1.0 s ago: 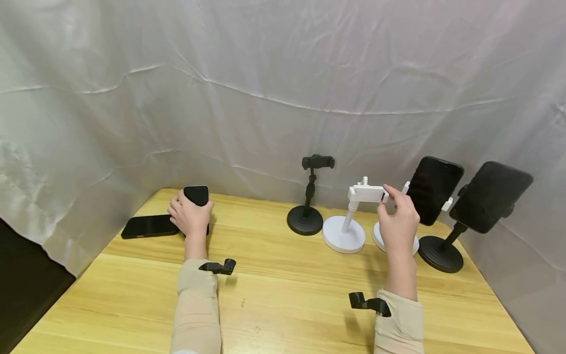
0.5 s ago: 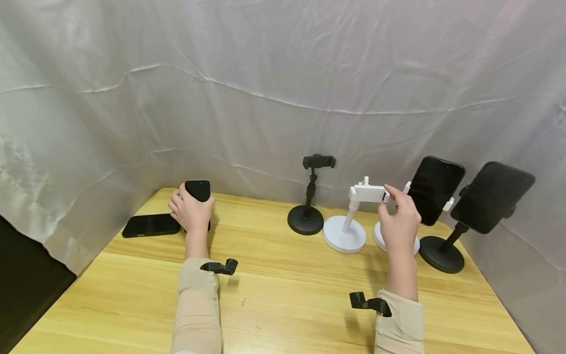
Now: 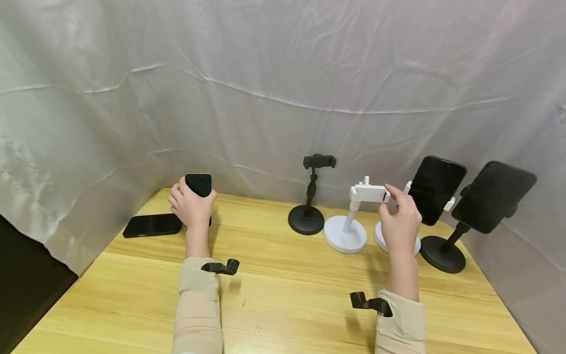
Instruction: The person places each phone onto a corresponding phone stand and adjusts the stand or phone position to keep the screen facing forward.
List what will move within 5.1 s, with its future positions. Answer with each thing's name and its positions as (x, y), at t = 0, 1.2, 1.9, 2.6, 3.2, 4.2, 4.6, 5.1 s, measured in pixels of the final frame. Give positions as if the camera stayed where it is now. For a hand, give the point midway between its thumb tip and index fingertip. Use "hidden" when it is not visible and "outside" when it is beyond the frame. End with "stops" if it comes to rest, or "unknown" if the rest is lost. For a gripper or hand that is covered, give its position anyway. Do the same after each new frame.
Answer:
black phone with light blue edge: (199, 199) (197, 184) (202, 178) (223, 176) (244, 177) (270, 183) (282, 188) (291, 192)
left hand: (201, 182) (197, 167) (203, 160) (227, 158) (248, 161) (275, 167) (287, 172) (296, 178)

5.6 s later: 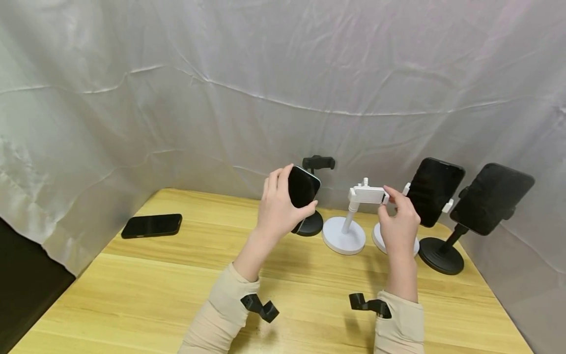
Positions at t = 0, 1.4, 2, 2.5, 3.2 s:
black phone with light blue edge: (299, 197) (330, 212) (342, 211) (351, 208) (359, 203)
left hand: (305, 184) (337, 203) (348, 200) (356, 195) (365, 189)

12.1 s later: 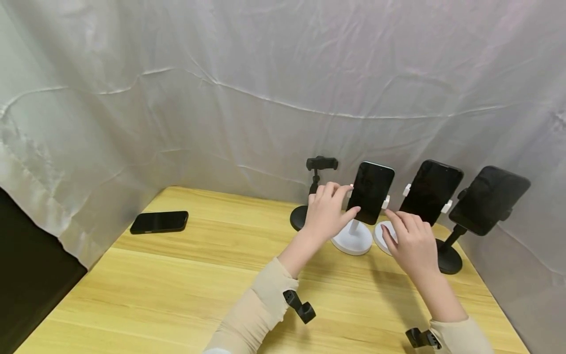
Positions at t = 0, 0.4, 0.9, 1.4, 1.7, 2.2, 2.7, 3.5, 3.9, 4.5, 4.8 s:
left hand: (357, 198) (353, 205) (341, 217) (334, 230) (326, 235) (312, 233) (294, 228) (266, 223) (251, 219) (230, 213) (219, 210)
right hand: (387, 217) (384, 224) (377, 234) (368, 242) (363, 246) (361, 242) (357, 237) (349, 226) (344, 218) (340, 204) (336, 197)

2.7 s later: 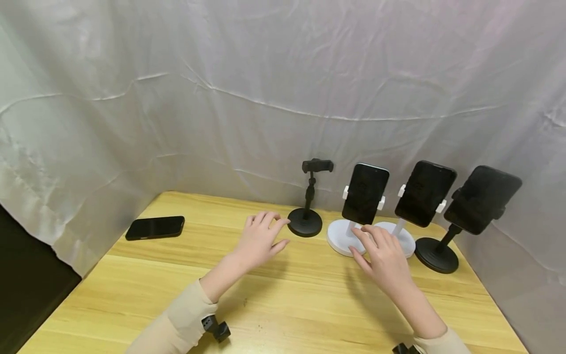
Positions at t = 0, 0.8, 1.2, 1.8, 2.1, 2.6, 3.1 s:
left hand: (291, 231) (263, 226) (247, 222) (227, 217) (216, 214) (196, 212) (183, 216)
right hand: (353, 238) (345, 228) (340, 219) (336, 205) (332, 199) (325, 187) (317, 176)

